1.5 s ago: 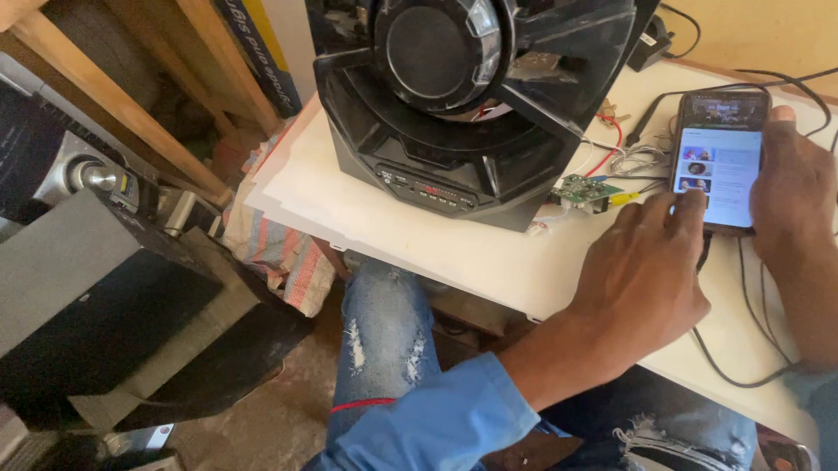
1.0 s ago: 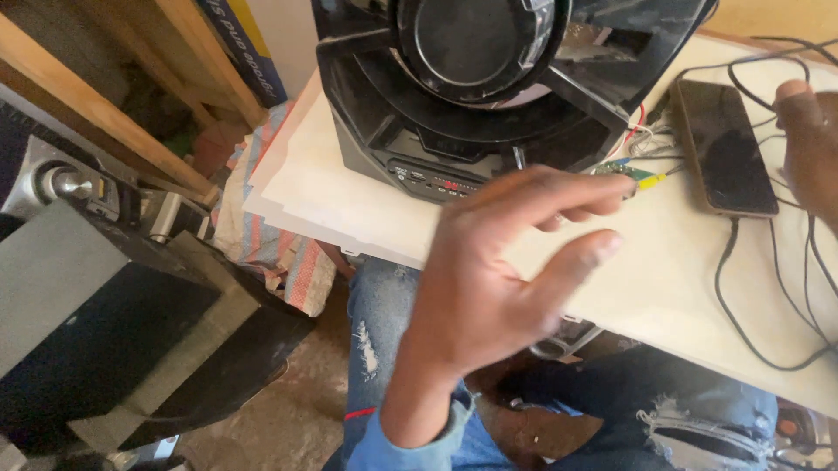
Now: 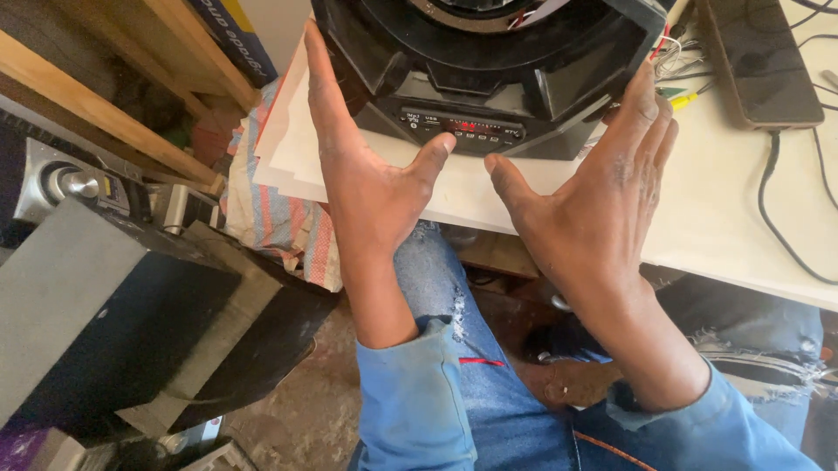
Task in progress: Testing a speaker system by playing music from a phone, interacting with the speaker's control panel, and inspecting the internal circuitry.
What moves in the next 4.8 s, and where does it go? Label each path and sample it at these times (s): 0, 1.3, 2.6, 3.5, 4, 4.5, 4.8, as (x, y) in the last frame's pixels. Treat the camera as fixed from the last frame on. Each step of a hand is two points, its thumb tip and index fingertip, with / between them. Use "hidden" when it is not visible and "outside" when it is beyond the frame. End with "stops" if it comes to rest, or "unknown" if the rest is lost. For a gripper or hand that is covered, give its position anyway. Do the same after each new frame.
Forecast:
left hand: (453, 125)/(306, 34) (444, 141)/(303, 39) stops
right hand: (494, 159)/(646, 61) (490, 142)/(643, 73) stops

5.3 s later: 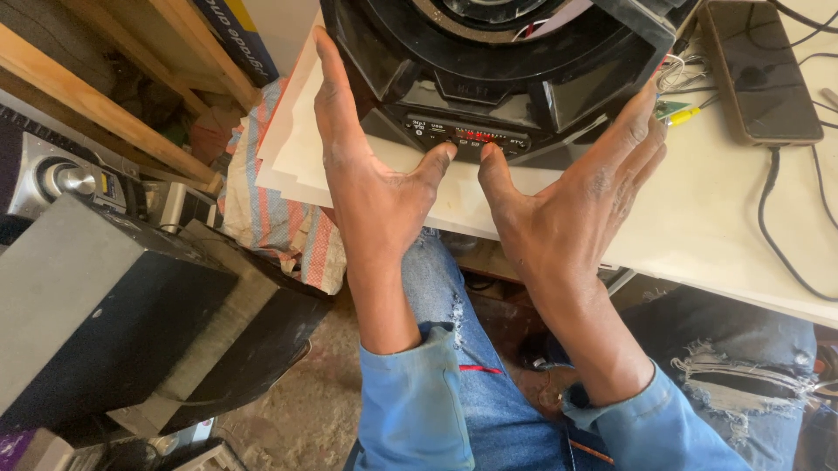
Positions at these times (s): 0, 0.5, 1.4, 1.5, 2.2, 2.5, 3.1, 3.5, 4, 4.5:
black smartphone: (761, 73) (761, 73) (762, 68) (763, 59) outside outside outside outside stops
left hand: (452, 144)/(317, 40) (456, 141)/(314, 36) (817, 159)/outside (828, 131)/outside (780, 53)/(790, 19) (752, 66)/(787, 49) (769, 86)/outside (768, 87)/outside (781, 64)/outside (760, 79)/outside
right hand: (493, 149)/(652, 81) (494, 152)/(655, 78) (726, 124)/(813, 99) (760, 113)/(793, 111) (782, 51)/outside (778, 66)/(829, 23) outside outside outside outside

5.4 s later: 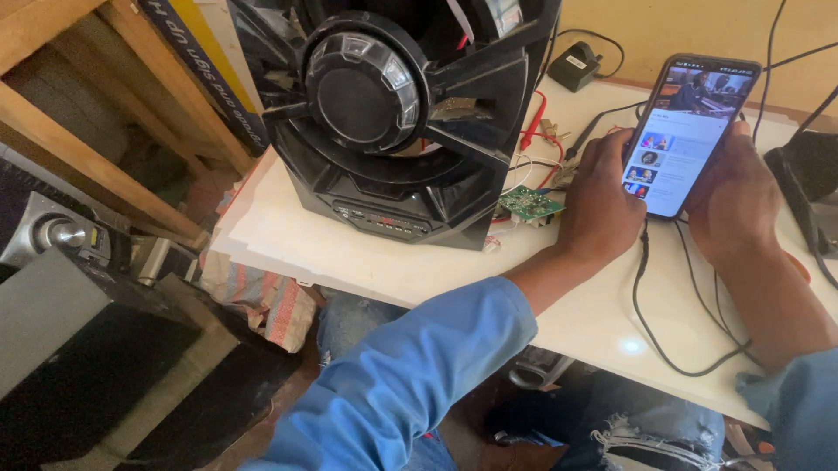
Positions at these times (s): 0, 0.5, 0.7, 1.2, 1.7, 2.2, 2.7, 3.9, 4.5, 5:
black smartphone: (685, 136) (688, 137) (691, 137) (701, 145) (716, 154) (697, 157) (692, 164) (723, 104) (635, 112) (629, 120)
left hand: (623, 193)/(632, 135) (628, 192)/(637, 136) (633, 194)/(641, 135) (659, 222)/(659, 158) (584, 236)/(612, 191) (583, 302)/(582, 270) (605, 296)/(593, 271) (592, 297)/(585, 275) stops
right hand: (737, 122)/(696, 97) (745, 127)/(699, 129) (749, 123)/(700, 123) (757, 121)/(725, 150) (766, 130)/(760, 155) (753, 146)/(712, 147) (707, 125)/(721, 171) (689, 112)/(773, 82) (606, 123)/(672, 94) (619, 118)/(654, 81)

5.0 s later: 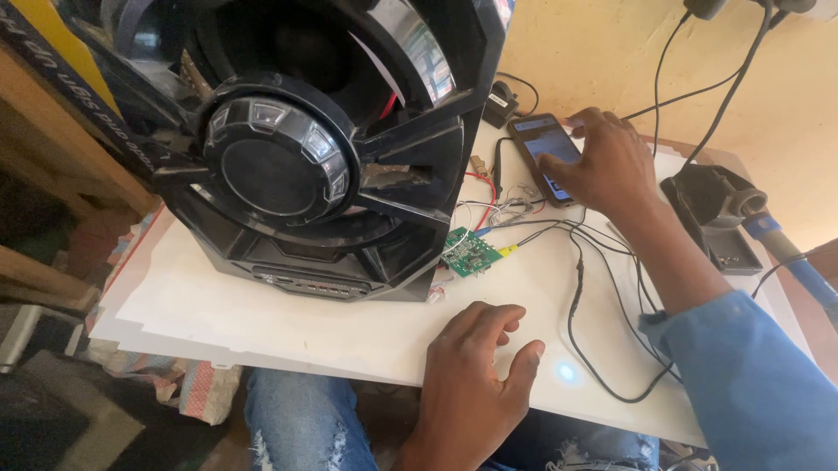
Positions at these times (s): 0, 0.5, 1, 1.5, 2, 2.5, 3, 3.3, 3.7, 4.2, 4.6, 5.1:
green circuit board: (467, 253) (467, 253) (488, 242) (478, 240) (474, 241) (471, 242) (470, 242) (468, 242) (473, 242) (472, 243) (475, 247) (474, 251)
black audio cable with yellow plug: (507, 250) (510, 257) (540, 249) (538, 262) (528, 264) (522, 261) (526, 263) stops
left hand: (534, 346)/(525, 319) (535, 343)/(518, 302) (529, 267)/(519, 240) (505, 265)/(512, 236) (498, 265)/(508, 240) (496, 264)/(500, 239) (493, 263)/(492, 235) (493, 263)/(492, 237) (495, 267)/(490, 232) (495, 266)/(488, 230) (498, 265)/(499, 241) (500, 266)/(502, 260)
right hand: (542, 157)/(568, 123) (517, 266)/(502, 254) (542, 255)/(540, 246) (534, 270)/(533, 251) (530, 271)/(532, 258) (527, 267)/(538, 258) (583, 243)/(565, 234) (563, 256)/(559, 263) (552, 259)/(559, 273) (532, 275)/(546, 265) (524, 270)/(530, 255) (524, 272)/(528, 259)

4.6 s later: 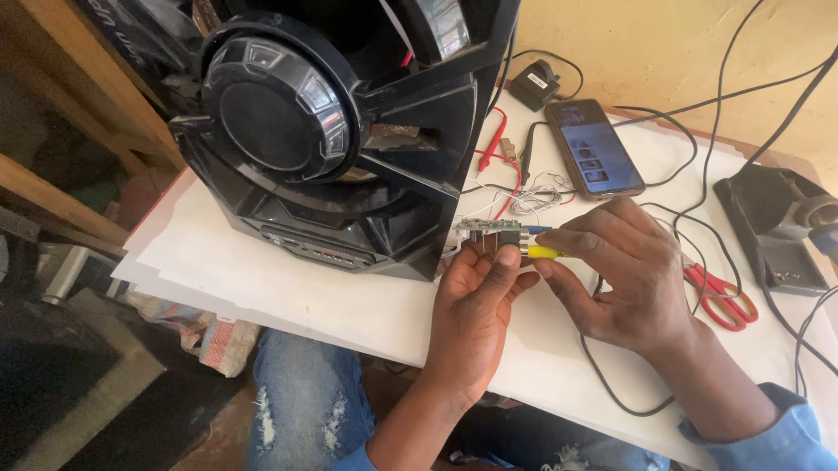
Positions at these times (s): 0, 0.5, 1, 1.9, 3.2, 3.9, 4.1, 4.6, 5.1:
green circuit board: (488, 230) (487, 235) (490, 234) (492, 233) (498, 239) (506, 245) stops
black audio cable with yellow plug: (542, 251) (541, 257) (540, 258) (544, 259) (548, 264) (553, 267) stops
left hand: (509, 251)/(515, 227) (512, 252)/(516, 248) (514, 251)/(517, 248) (514, 252)/(520, 232) (524, 263)/(525, 228) (533, 266)/(534, 227) (532, 263)/(530, 224) (534, 270)/(531, 224) (534, 273)/(532, 229)
right hand: (537, 259)/(546, 245) (537, 262)/(543, 249) (533, 261)/(540, 251) (533, 262)/(541, 253) (576, 238)/(579, 235) (564, 241)/(564, 220) (545, 280)/(555, 206) (535, 296)/(550, 203) (531, 289)/(543, 205)

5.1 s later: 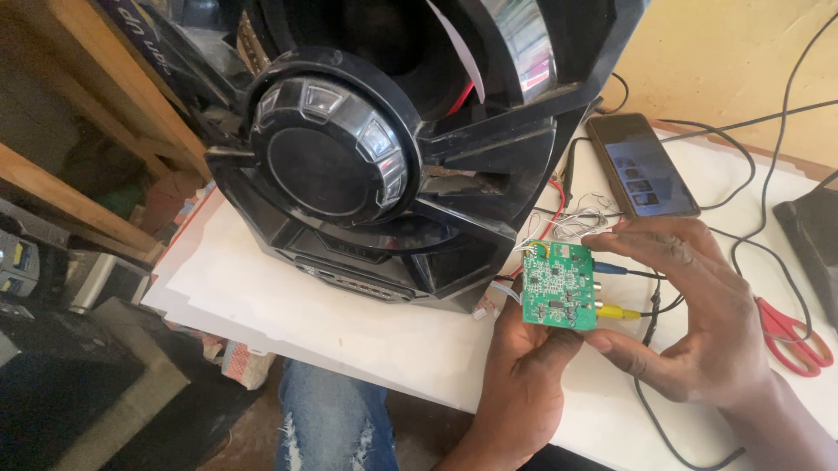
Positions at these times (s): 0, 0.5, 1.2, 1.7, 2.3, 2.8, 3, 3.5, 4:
right hand: (587, 333)/(601, 240) (585, 333)/(600, 242) (582, 332)/(605, 244) (579, 335)/(606, 243) (597, 341)/(609, 242) (604, 311)/(611, 295) (595, 312)/(598, 300) stops

